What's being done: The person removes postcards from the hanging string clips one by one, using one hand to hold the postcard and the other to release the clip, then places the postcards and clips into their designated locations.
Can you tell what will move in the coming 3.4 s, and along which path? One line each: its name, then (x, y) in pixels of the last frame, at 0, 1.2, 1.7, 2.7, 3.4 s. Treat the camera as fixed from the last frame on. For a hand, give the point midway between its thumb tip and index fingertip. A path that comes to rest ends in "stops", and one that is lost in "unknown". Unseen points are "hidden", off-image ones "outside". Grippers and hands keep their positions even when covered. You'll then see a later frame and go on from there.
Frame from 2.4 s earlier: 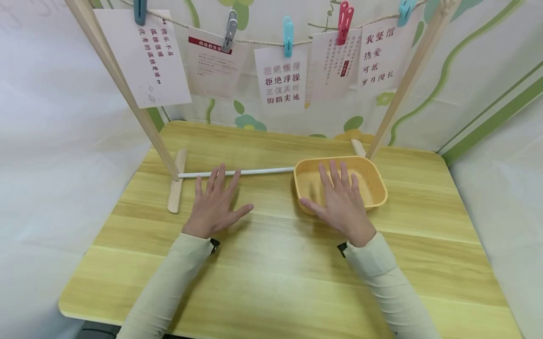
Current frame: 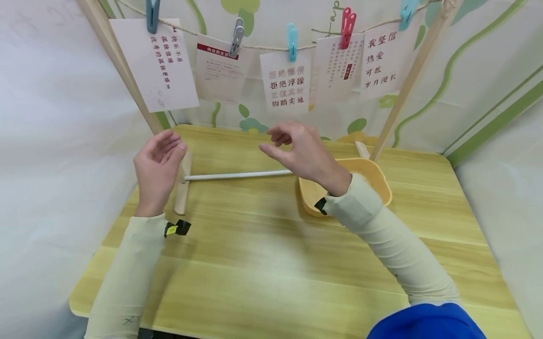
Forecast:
left hand: (177, 137) (148, 108) stops
right hand: (262, 143) (242, 119) (232, 111) (201, 71) (181, 32)

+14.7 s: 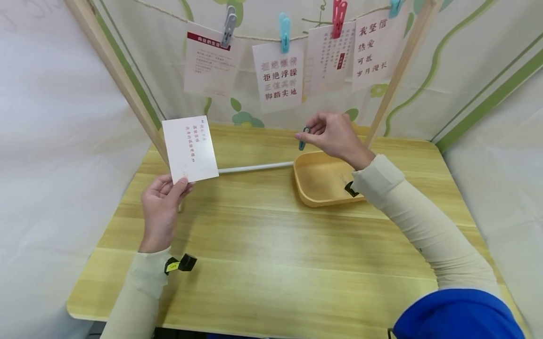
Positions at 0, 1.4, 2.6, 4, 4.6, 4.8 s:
white postcard with red quotation: (190, 149) (209, 173) (211, 183) (207, 193) stops
dark teal clothespin: (304, 138) (312, 153) (310, 167) (305, 176) stops
left hand: (181, 177) (197, 199) (199, 208) (195, 216) stops
right hand: (303, 134) (310, 149) (309, 165) (303, 166) stops

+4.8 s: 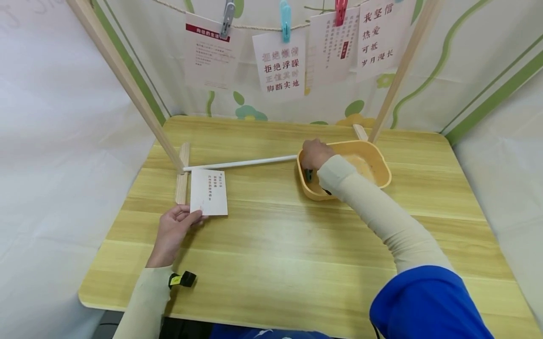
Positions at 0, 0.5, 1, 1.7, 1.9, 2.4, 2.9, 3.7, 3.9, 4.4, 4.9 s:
left hand: (197, 212) (196, 212) (197, 214) (194, 222) (193, 222) (191, 224) (191, 224) (189, 223) (189, 221) (187, 215) (188, 211)

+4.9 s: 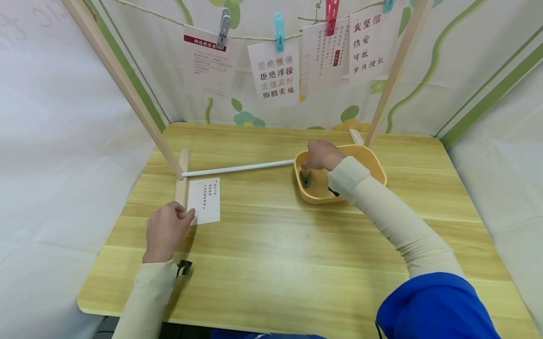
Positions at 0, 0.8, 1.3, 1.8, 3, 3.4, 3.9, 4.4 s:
left hand: (187, 214) (188, 201) (189, 192) (188, 184) (183, 176) (182, 172) (184, 165) (185, 157)
right hand: (308, 165) (310, 161) (313, 159) (312, 157) (308, 151) (307, 146) (303, 137) (300, 132)

